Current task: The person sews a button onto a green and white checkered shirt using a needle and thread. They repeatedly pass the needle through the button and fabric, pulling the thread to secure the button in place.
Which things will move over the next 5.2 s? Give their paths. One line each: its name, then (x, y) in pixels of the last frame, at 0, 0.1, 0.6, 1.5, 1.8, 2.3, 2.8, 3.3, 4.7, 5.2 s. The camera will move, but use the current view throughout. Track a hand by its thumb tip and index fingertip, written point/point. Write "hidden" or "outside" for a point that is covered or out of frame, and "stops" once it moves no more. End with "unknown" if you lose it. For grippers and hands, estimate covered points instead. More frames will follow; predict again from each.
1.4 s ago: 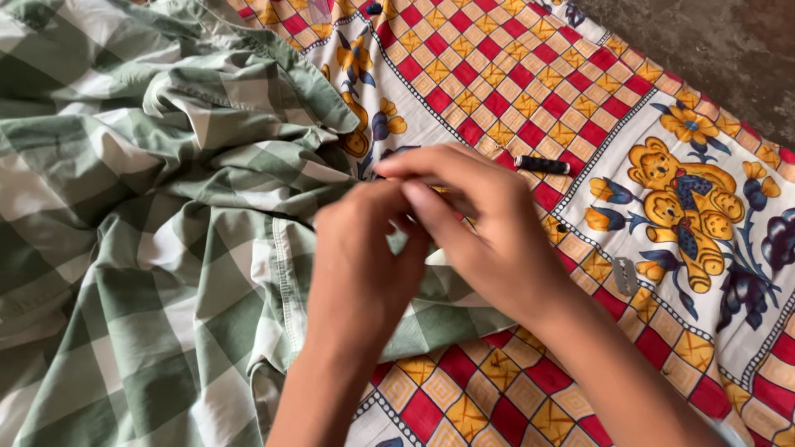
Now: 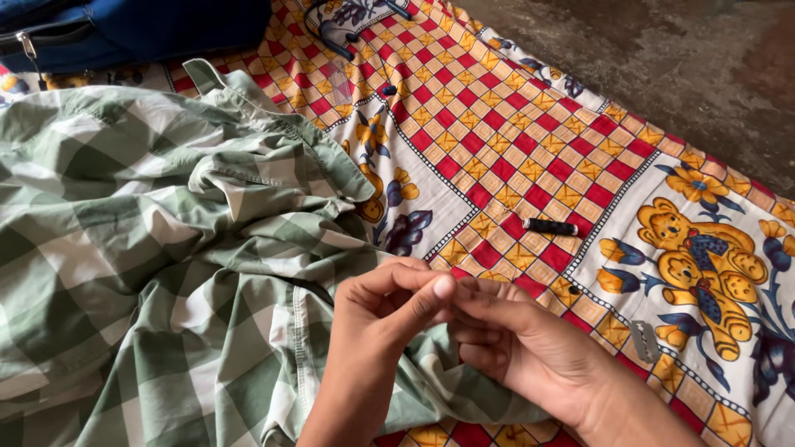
sewing needle with thread: (452, 296) (453, 293) (444, 276) (442, 266) (447, 268) (446, 266) (449, 268) (448, 268) (447, 266) (428, 273)
left hand: (441, 285)/(448, 290) (440, 284)/(447, 294) (433, 273)/(438, 265) (420, 264)/(448, 264) (442, 278)/(449, 268) (443, 271)/(438, 263) (441, 269)/(437, 267) (446, 275)/(452, 278) (435, 264)/(436, 260) (417, 260)/(422, 260)
right hand: (464, 294)/(458, 292) (466, 293)/(449, 300) (448, 277)/(446, 283) (449, 269)/(456, 262) (457, 275)/(457, 263) (453, 276)/(453, 271) (453, 279)/(456, 276) (464, 272)/(456, 254) (454, 276)/(426, 262) (432, 290)/(446, 325)

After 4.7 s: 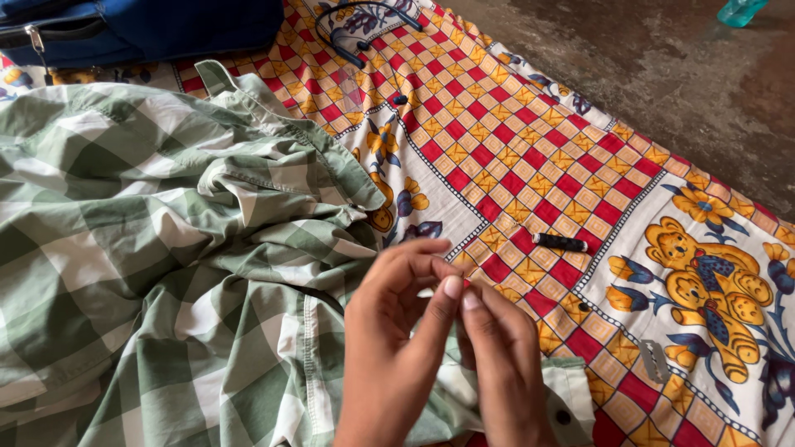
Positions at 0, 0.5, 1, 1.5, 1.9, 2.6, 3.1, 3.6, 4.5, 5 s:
sewing needle with thread: (465, 284) (444, 290) (464, 288) (544, 263) (447, 271) (463, 283) (451, 292) (465, 253) (457, 276) (450, 280)
left hand: (455, 283)/(455, 278) (434, 276)/(439, 276) (369, 264)/(383, 266) (352, 259)/(365, 255) (435, 280)/(437, 275) (456, 292)/(457, 284) (442, 289)/(444, 281) (385, 278)/(427, 266) (450, 284)/(445, 282) (450, 277)/(445, 279)
right hand: (471, 294)/(440, 278) (447, 307)/(460, 344) (474, 286)/(467, 315) (553, 262)/(557, 255) (461, 284)/(443, 286) (472, 292)/(450, 295) (459, 296)/(459, 307) (482, 267)/(478, 253) (476, 277)/(459, 280) (458, 289)/(458, 281)

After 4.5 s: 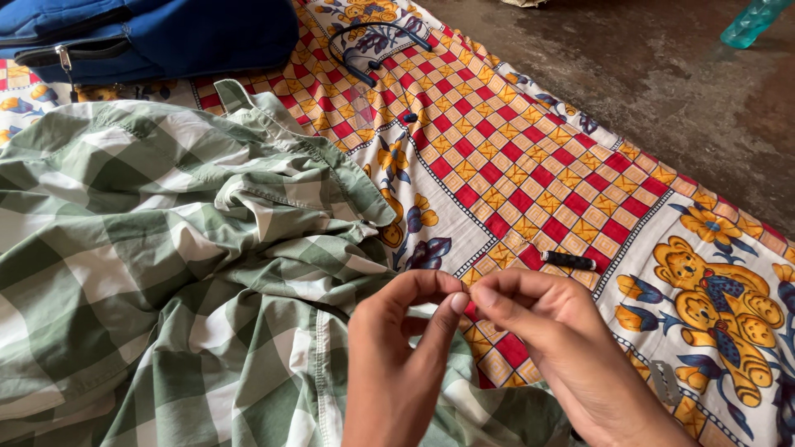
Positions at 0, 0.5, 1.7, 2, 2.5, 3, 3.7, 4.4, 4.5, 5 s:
green and white checkered shirt: (206, 283) (206, 283) (206, 283) (206, 283) (206, 283) (206, 283) (211, 274) (231, 261) (233, 264) (240, 265)
sewing needle with thread: (470, 292) (463, 296) (483, 306) (488, 300) (430, 300) (462, 308) (495, 326) (527, 344) stops
left hand: (463, 300)/(458, 297) (463, 293)/(458, 295) (479, 305)/(483, 315) (480, 304)/(481, 315) (423, 271)/(427, 270) (387, 274)/(398, 273) (306, 401)/(288, 372) (451, 345)/(440, 330) (451, 342)/(447, 326) (473, 355)/(466, 287)
right hand: (488, 293)/(470, 295) (471, 305)/(470, 297) (495, 311)/(492, 303) (506, 301)/(492, 297) (446, 314)/(420, 310) (468, 312)/(466, 340) (511, 341)/(499, 313) (555, 378)/(529, 354) (546, 368)/(531, 344) (517, 360)/(488, 349)

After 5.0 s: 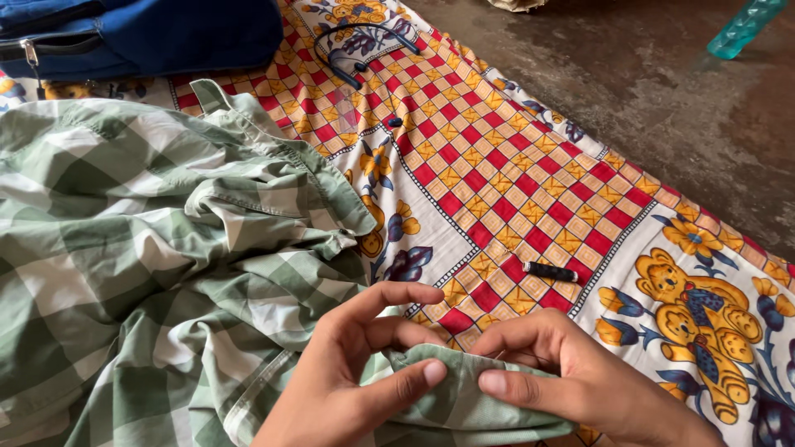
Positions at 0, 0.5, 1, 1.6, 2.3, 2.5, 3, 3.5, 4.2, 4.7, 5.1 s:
green and white checkered shirt: (186, 279) (205, 270) (218, 274) (218, 271) (223, 268) (226, 268) (225, 269) (226, 269) (210, 271) stops
small black button: (572, 339) (572, 339) hidden hidden (484, 363) (484, 364) (481, 359) (477, 356) (490, 364) (473, 361) (476, 366)
sewing needle with thread: (498, 355) (458, 347) hidden hidden hidden hidden hidden hidden hidden hidden hidden
left hand: (441, 375)/(437, 301) (432, 358)/(434, 324) (431, 344)/(425, 323) (443, 360)/(435, 319) (433, 356)/(436, 314) (435, 360)/(443, 322) (432, 361)/(441, 317) (405, 373)/(433, 312) (392, 339)/(378, 327) (442, 379)/(425, 349) (449, 370)/(453, 371)
right hand: (488, 379)/(461, 365) (474, 365)/(453, 361) (576, 342)/(583, 332) (570, 344)/(579, 342) (495, 362)/(485, 361) (498, 362)/(486, 362) (497, 355)/(485, 361) (488, 359)/(480, 353) (495, 364)/(491, 362) (486, 360)/(482, 357) (486, 368)/(498, 363)

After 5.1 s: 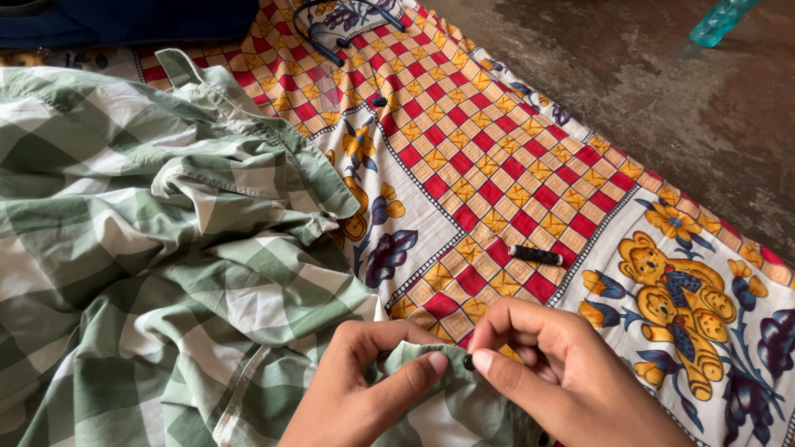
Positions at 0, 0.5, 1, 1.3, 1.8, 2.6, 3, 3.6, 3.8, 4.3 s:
green and white checkered shirt: (173, 261) (170, 274) (179, 287) (170, 306) (144, 339) (150, 296) (153, 286) (159, 286) (157, 286) (151, 290)
small black button: (470, 363) (455, 354) hidden hidden hidden hidden (430, 340) (425, 342) (430, 346) (437, 359)
sewing needle with thread: hidden hidden hidden (424, 329) (451, 319) (549, 292) (435, 325) (437, 327) (440, 333) (445, 342)
left hand: (441, 367)/(444, 367) (448, 370)/(437, 352) (421, 350)/(408, 344) (431, 362)/(430, 356) (389, 317)/(378, 341) (413, 347)/(397, 331) (416, 354)/(406, 339) (416, 351)/(403, 329) (422, 357)/(412, 347) (432, 367)/(439, 366)
right hand: (479, 363)/(490, 357) (460, 364)/(468, 353) (472, 312)/(450, 307) (426, 316)/(412, 317) (472, 318)/(460, 322) (620, 222)/(607, 225) (451, 340)/(434, 331) (450, 338)/(440, 331) (456, 339)/(446, 334) (460, 353)/(450, 348)

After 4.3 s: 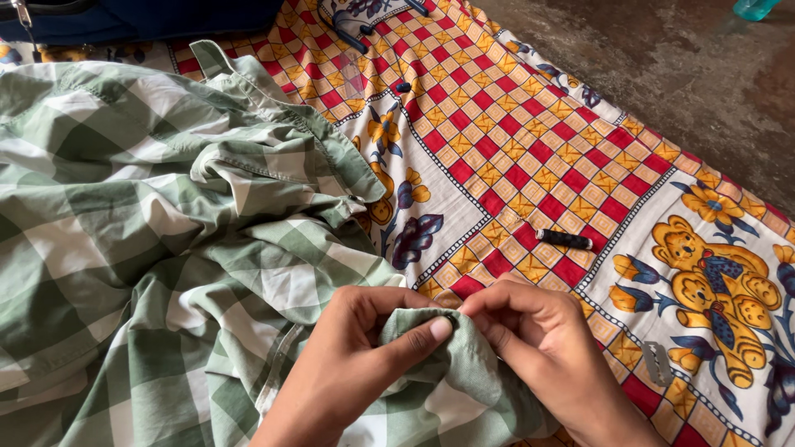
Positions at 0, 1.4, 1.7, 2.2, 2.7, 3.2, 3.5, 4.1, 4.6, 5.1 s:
small black button: (451, 323) (453, 336) (453, 330) (455, 336) (457, 338) (451, 331) (452, 336) (433, 330) (420, 325) (419, 318)
sewing needle with thread: (460, 312) (464, 326) (463, 322) (464, 327) (467, 327) (461, 324) (451, 326) (435, 339) (442, 332) (448, 326)
left hand: (447, 328)/(453, 330) (450, 343)/(444, 346) (442, 341)/(437, 346) (443, 349)/(452, 333) (454, 354)/(457, 332) (447, 348)/(448, 319) (445, 359)/(438, 306) (433, 360)/(433, 309) (418, 337)/(428, 326) (436, 340)/(446, 321)
right hand: (473, 322)/(464, 317) (487, 340)/(471, 332) (483, 341)/(469, 327) (486, 344)/(470, 327) (490, 356)/(477, 330) (480, 350)/(466, 328) (471, 343)/(458, 331) (457, 355)/(454, 338) (520, 315)/(518, 287) (464, 338)/(466, 326)

